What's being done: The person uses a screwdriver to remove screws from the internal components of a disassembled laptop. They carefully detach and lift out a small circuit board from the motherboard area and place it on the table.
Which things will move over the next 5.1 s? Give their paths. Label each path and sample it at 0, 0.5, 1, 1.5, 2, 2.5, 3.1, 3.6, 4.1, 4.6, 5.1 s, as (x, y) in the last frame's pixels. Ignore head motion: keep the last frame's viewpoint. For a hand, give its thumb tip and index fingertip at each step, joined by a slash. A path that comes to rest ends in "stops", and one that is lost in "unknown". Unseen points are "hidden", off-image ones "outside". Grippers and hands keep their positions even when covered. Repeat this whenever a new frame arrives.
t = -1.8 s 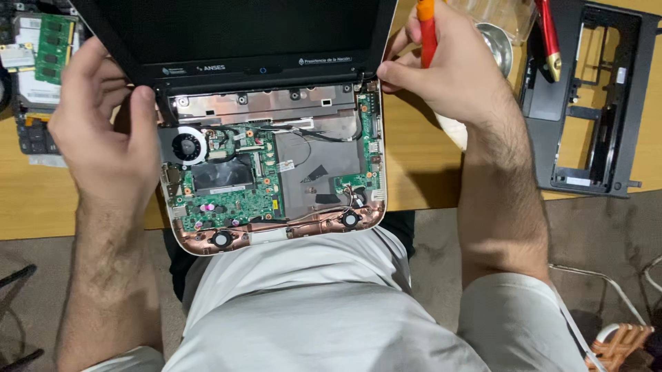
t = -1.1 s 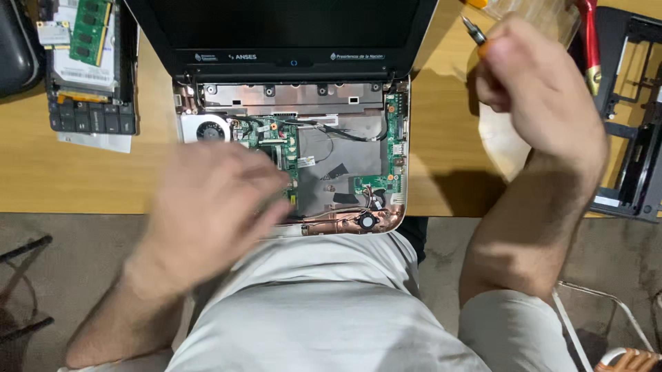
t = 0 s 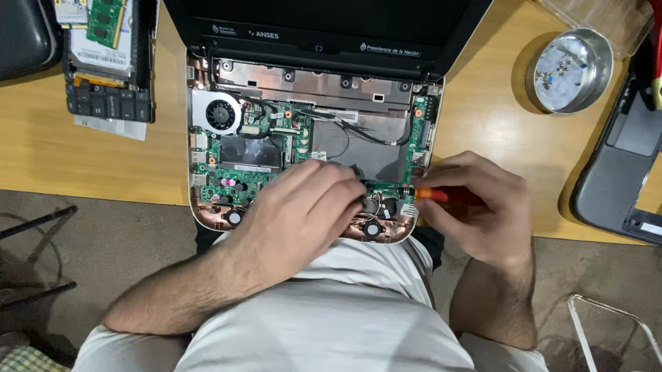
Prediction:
orange and red screwdriver: (440, 194) (414, 193) (409, 199) (398, 197) (399, 197) (406, 198) (420, 199) (420, 194) (420, 196) (412, 195) (404, 196)
left hand: (360, 203)/(360, 188) (353, 204)/(362, 183) (364, 201)/(362, 191) (365, 197)/(361, 194) (366, 197)/(361, 195) (365, 196)/(360, 194) (363, 200)/(361, 196) (373, 203)/(365, 202) (362, 201)/(363, 184) (378, 196)/(380, 182) (378, 201)/(374, 186)
right hand: (413, 199)/(419, 184) (408, 202)/(403, 188) (405, 200)/(407, 191) (401, 196)/(401, 195) (398, 197)/(403, 195) (398, 198)/(402, 193) (403, 196)/(407, 192) (412, 198)/(415, 188) (411, 195)/(414, 188) (407, 197)/(415, 191) (407, 195)/(414, 196)

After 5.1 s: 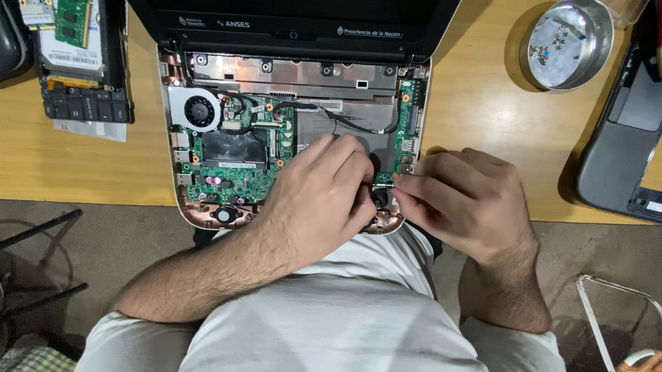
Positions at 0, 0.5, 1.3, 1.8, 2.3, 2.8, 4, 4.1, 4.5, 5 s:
orange and red screwdriver: (393, 186) (392, 185) (392, 185) (404, 184) (406, 184) (404, 186) (409, 193) stops
left hand: (367, 192)/(363, 177) (362, 186)/(361, 177) (363, 183)/(361, 177) (355, 194)/(355, 186) (347, 200)/(340, 190) (356, 190)/(354, 183) (375, 190)/(378, 184) stops
right hand: (396, 185)/(404, 185) (394, 189)/(404, 185) (396, 186)/(404, 187) (400, 184)/(412, 182) (401, 184)/(410, 181) (403, 187)/(412, 184) (415, 190)/(424, 194) stops

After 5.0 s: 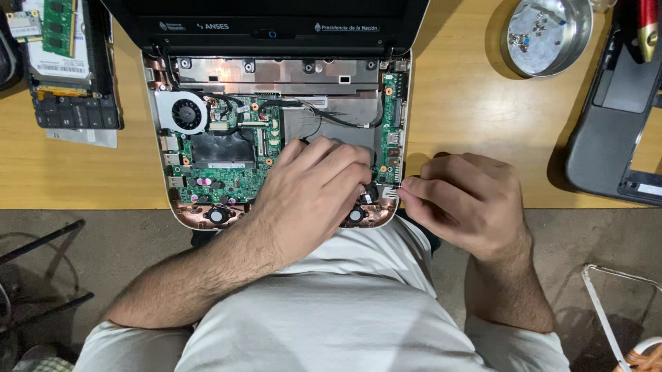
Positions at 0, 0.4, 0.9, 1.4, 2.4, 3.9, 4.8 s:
orange and red screwdriver: (398, 186) (398, 184) (404, 189) (405, 188) (421, 197) (379, 195) (377, 207)
left hand: (360, 183)/(366, 178) (365, 182)/(369, 176) (358, 195)/(359, 190) (354, 211)/(360, 205) (343, 197)/(339, 194) (344, 184)/(343, 169) (346, 187)/(353, 172)
right hand: (401, 184)/(415, 188) (400, 183)/(416, 189) (410, 188)/(419, 189) (406, 189)/(415, 186) (409, 203)/(426, 183) (386, 208)/(378, 189) (366, 227)/(377, 205)

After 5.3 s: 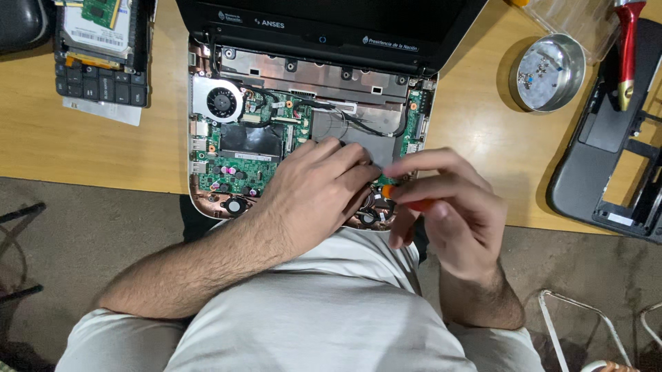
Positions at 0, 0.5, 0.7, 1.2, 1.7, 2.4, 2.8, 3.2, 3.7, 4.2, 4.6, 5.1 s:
orange and red screwdriver: (409, 200) (413, 199) (404, 196) (412, 200) (411, 203) (414, 192) (416, 192) (415, 193) (412, 212) (415, 203) (416, 206) (425, 204)
left hand: (371, 188)/(377, 170) (354, 191)/(368, 171) (371, 188)/(375, 171) (363, 190)/(374, 173) (367, 189)/(375, 173) stops
right hand: (437, 202)/(397, 198) (409, 230)/(438, 182) (428, 202)/(395, 184) (409, 229)/(425, 185) (396, 214)/(422, 193) (425, 207)/(401, 167) (429, 207)/(405, 168) (427, 208)/(403, 171) (415, 230)/(427, 193) (427, 214)/(420, 196) (440, 213)/(413, 196) (439, 216)/(429, 191)

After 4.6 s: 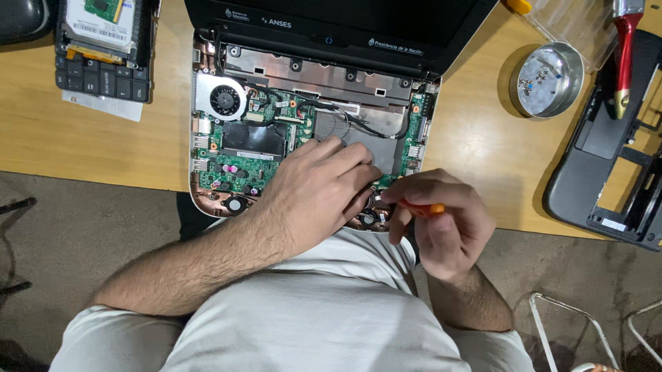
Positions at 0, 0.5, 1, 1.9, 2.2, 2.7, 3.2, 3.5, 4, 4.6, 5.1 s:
orange and red screwdriver: (418, 208) (427, 207) (426, 203) (431, 205) (425, 203) (434, 208) (447, 207) (456, 204) (497, 211) (393, 198) (560, 111)
left hand: (370, 190)/(375, 175) (369, 189)/(374, 173) (369, 189)/(376, 172) (368, 191)/(376, 170) (367, 192)/(374, 172) (368, 193)/(374, 171) (373, 183)/(367, 180) (382, 195)/(373, 174) (379, 187)/(367, 185) (376, 196)/(354, 195) (388, 210)/(373, 181)
right hand: (442, 215)/(415, 198) (441, 218)/(431, 193) (442, 215)/(433, 191) (445, 217)/(437, 194) (437, 213)/(432, 193) (450, 221)/(444, 198) (473, 226)/(467, 198) (484, 226)/(476, 194) (507, 226)/(499, 192) (380, 196)/(373, 187) (527, 100)/(545, 97)

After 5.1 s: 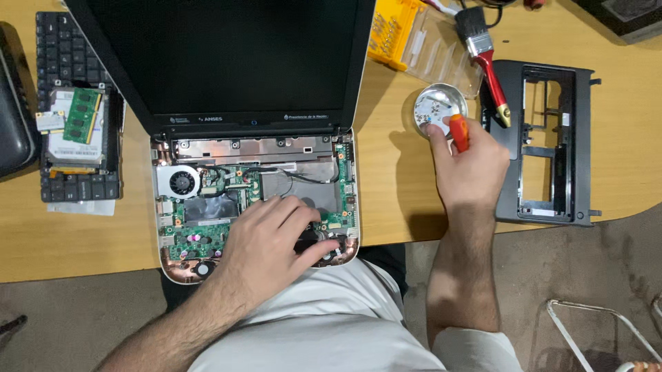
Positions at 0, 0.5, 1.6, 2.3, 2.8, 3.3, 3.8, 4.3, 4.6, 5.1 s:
orange and red screwdriver: (458, 132) (404, 179) (379, 129) (371, 136) (367, 138) (361, 132) (359, 130) (362, 140) (366, 136) (362, 140)
left hand: (334, 243)/(316, 221) (334, 246)/(317, 219) (315, 270)/(352, 198) (322, 267)/(349, 201) stops
right hand: (431, 129)/(444, 124) (389, 176)/(393, 175) (353, 143)/(373, 103) (347, 147)/(358, 141) (349, 150)/(360, 142) (358, 142)/(384, 126) (367, 132)/(368, 118) (368, 138)/(365, 131) (381, 131)/(367, 130) (365, 133)/(358, 133)

